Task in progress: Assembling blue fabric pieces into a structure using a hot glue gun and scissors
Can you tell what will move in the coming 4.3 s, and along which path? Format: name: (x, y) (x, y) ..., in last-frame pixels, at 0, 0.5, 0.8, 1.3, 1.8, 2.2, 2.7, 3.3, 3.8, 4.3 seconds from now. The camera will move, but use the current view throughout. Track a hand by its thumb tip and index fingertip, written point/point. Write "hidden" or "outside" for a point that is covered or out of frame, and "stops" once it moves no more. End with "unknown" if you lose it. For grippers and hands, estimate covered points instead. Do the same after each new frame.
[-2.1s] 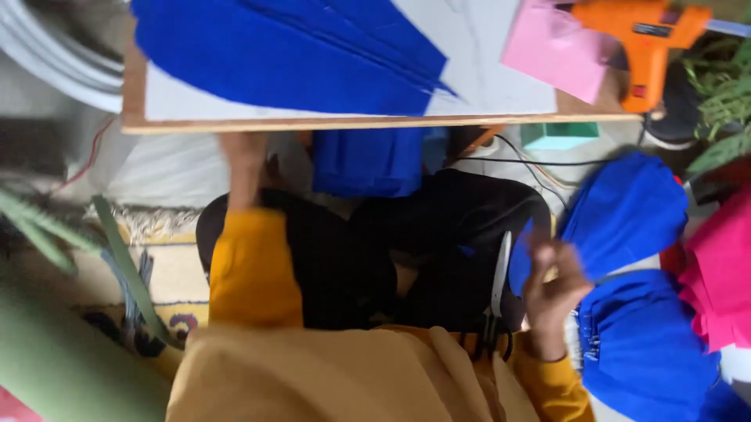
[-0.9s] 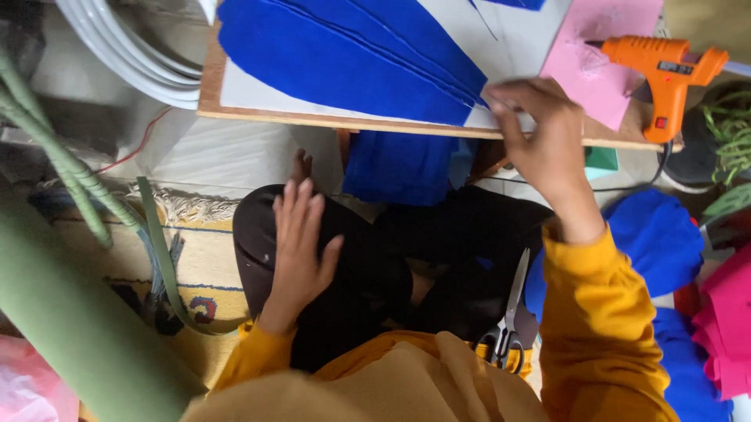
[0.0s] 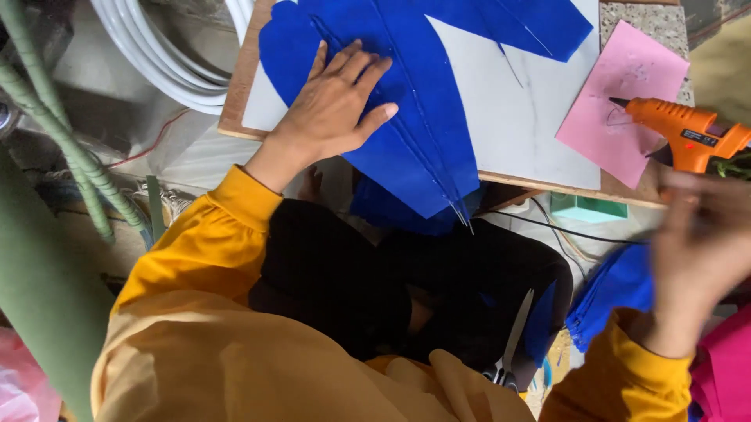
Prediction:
orange hot glue gun: (692, 132) (693, 128) outside outside outside outside outside outside outside (665, 116)
large blue scalloped fabric petal: (381, 100) (379, 102) (375, 97) (363, 91) (350, 91) (351, 93) (351, 93) (351, 93) (352, 91) (363, 93)
left hand: (392, 107)/(384, 63) (402, 100)/(400, 61) (403, 98)/(394, 59) (396, 108)/(379, 64) (383, 107)/(362, 66) (381, 106)/(361, 67) (382, 108)/(362, 70) (380, 108)/(364, 70) (388, 106)/(372, 68) (388, 102)/(374, 67)
right hand: (654, 184)/(650, 174) (663, 152)/(671, 148) (714, 140)/(713, 139) (547, 13)/(546, 3) outside/(382, 14) (373, 3)/(387, 8) (377, 4)/(395, 12) outside (732, 26)/(734, 28) (648, 144)/(643, 129)

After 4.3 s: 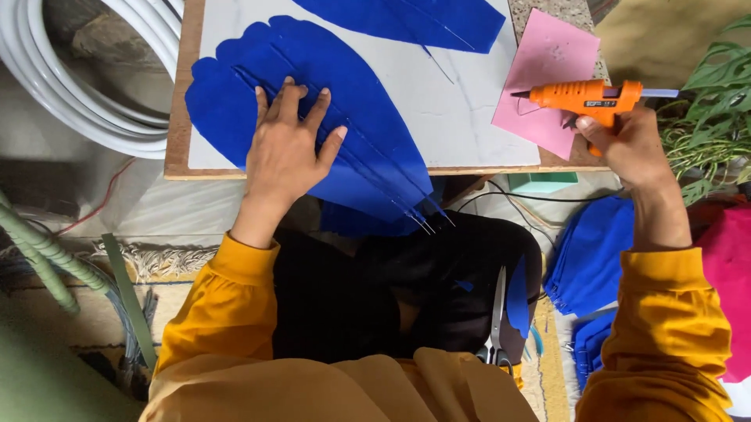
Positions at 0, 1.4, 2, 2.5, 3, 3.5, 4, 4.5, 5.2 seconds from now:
orange hot glue gun: (593, 102) (594, 121) (594, 121) (594, 121) (594, 121) (594, 121) (594, 121) (594, 121) (656, 94)
thin blue-wrapped wire: (393, 164) (359, 99) (358, 101) (347, 104) (347, 98) (376, 114) (373, 115) (358, 138) (358, 138)
left hand: (342, 126)/(323, 94) (303, 102)/(278, 87) (305, 100)/(277, 70) (302, 106)/(289, 62) (300, 99)/(290, 55) (295, 91)/(288, 57) (295, 90)/(289, 56) (338, 87)/(295, 51) (328, 101)/(298, 59)
right hand: (583, 127)/(577, 115) (400, 138)/(377, 108) (396, 139)/(373, 113) (381, 140)/(364, 121) (386, 131)/(369, 110) (493, 179)/(478, 158) (452, 194)/(442, 178) (500, 201)/(498, 179) (622, 121)/(624, 118)

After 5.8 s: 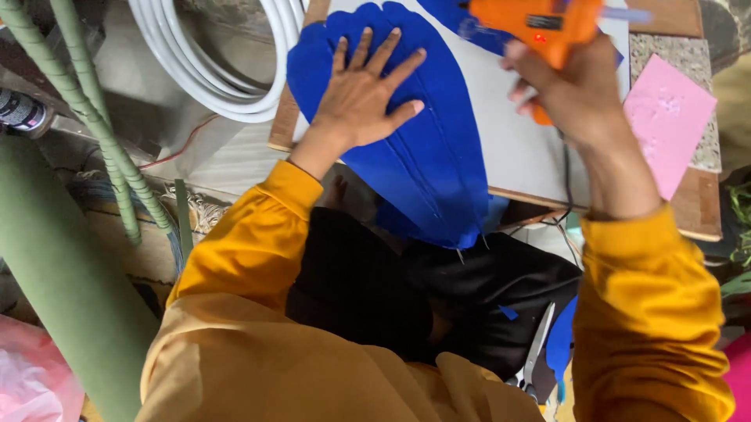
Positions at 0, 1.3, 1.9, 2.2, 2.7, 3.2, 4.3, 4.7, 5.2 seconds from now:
orange hot glue gun: (542, 19) (456, 14) (444, 14) (442, 14) (443, 15) (436, 14) (446, 30) (454, 49) (469, 62)
left hand: (419, 103)/(415, 49) (405, 95)/(405, 73) (391, 89)/(401, 74) (390, 89)/(401, 74) (386, 92)/(399, 75) (384, 91)/(397, 74) (391, 90)/(395, 75) (389, 85)/(394, 75) (392, 72)/(398, 62)
right hand: (519, 51)/(525, 33) (438, 35)/(449, 41) (430, 30)/(445, 38) (429, 30)/(446, 37) (429, 34)/(450, 38) (424, 27)/(443, 35) (436, 46)/(462, 55) (448, 65)/(474, 77) (463, 79)/(489, 90)

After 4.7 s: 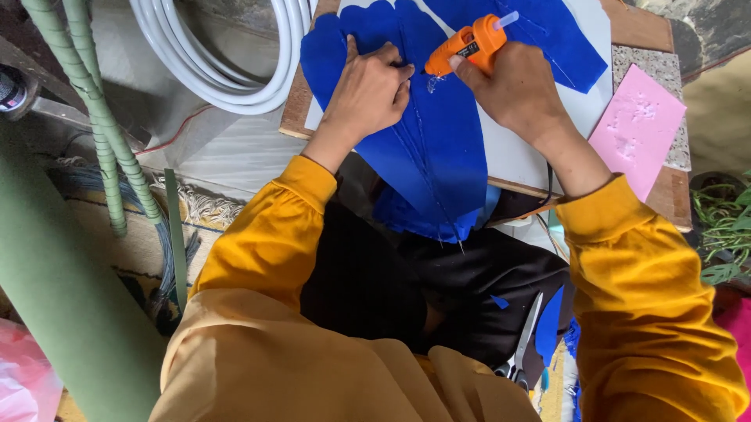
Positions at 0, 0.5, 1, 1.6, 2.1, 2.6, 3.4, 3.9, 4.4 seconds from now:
orange hot glue gun: (469, 48) (482, 61) (490, 73) (498, 70) (491, 71) (504, 87) (527, 121) (540, 137) (551, 144)
large blue scalloped fabric petal: (405, 113) (407, 92) (407, 78) stops
left hand: (402, 80)/(406, 70) (403, 67)/(409, 58) (398, 54)/(404, 44) (398, 56)/(403, 44) (398, 55)/(402, 45) (400, 52)/(402, 44) (401, 47)/(398, 46) (400, 44)/(396, 41) (398, 40)/(392, 39)
right hand: (462, 64)/(486, 77) (476, 78)/(500, 90) (483, 89)/(507, 102) (485, 82)/(502, 107) (479, 84)/(506, 101) (490, 100)/(528, 125) (512, 132)/(556, 162) (526, 148)/(570, 181) (537, 154)/(577, 182)

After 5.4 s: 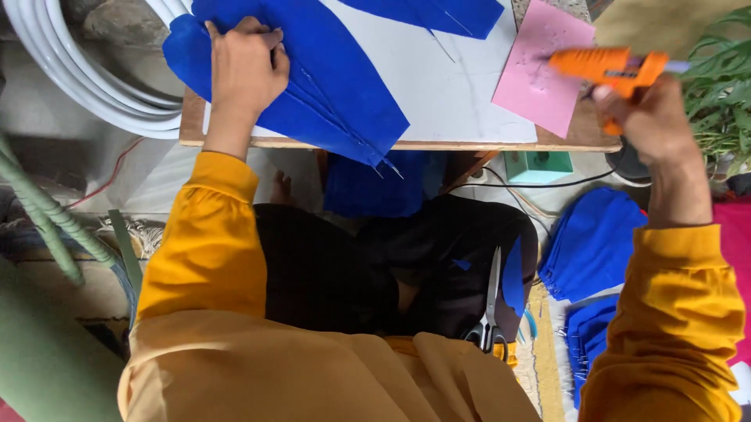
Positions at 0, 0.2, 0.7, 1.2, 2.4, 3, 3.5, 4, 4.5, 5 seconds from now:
orange hot glue gun: (610, 70) (596, 90) (580, 89) stops
large blue scalloped fabric petal: (296, 70) (296, 70) (296, 70) (296, 70) (296, 70) (296, 70) (296, 70) (296, 70) (278, 90) (313, 83)
thin blue-wrapped wire: (317, 91) (317, 91) (317, 91) (306, 105) (344, 85) (349, 86) (362, 102) (375, 114) (328, 75) (299, 58)
right hand: (600, 88)/(603, 77) (584, 118)/(576, 99) (547, 182)/(527, 142) (369, 170)/(368, 162) (406, 146)/(399, 138) (402, 138)/(395, 135) (402, 142)/(394, 132) (411, 145)/(409, 128) (420, 134)/(404, 120) (396, 74)/(373, 53)

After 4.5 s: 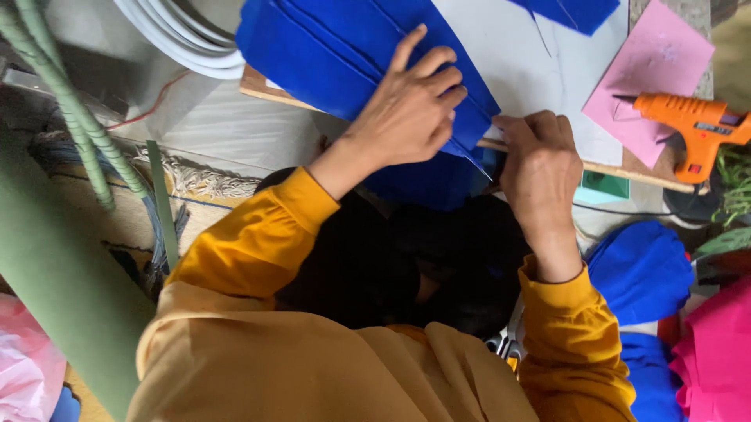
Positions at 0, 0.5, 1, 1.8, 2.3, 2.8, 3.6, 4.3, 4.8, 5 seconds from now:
large blue scalloped fabric petal: (370, 59) (399, 57) (415, 57) (422, 56) (398, 50) (399, 53) (398, 65) stops
thin blue-wrapped wire: (396, 85) (396, 85) (396, 85) (398, 72) (418, 20) outside (388, 52) (399, 63) (444, 75) (444, 73)
left hand: (446, 111)/(455, 92) (337, 27)/(347, 4) (373, 45)/(364, 4) (342, 25)/(345, 4) (318, 62)/(302, 15) (357, 73)/(342, 42) (357, 65)/(340, 19) (359, 61)/(347, 20) (362, 57)/(360, 16) (359, 56)/(358, 16)
right hand: (512, 139)/(498, 120) (508, 67)/(490, 39) (446, 44)/(427, 23) (448, 136)/(443, 104) (502, 89)/(496, 75) (507, 6)/outside (459, 103)/(447, 85) (485, 126)/(480, 99) (546, 150)/(544, 133) (538, 152)/(538, 136)

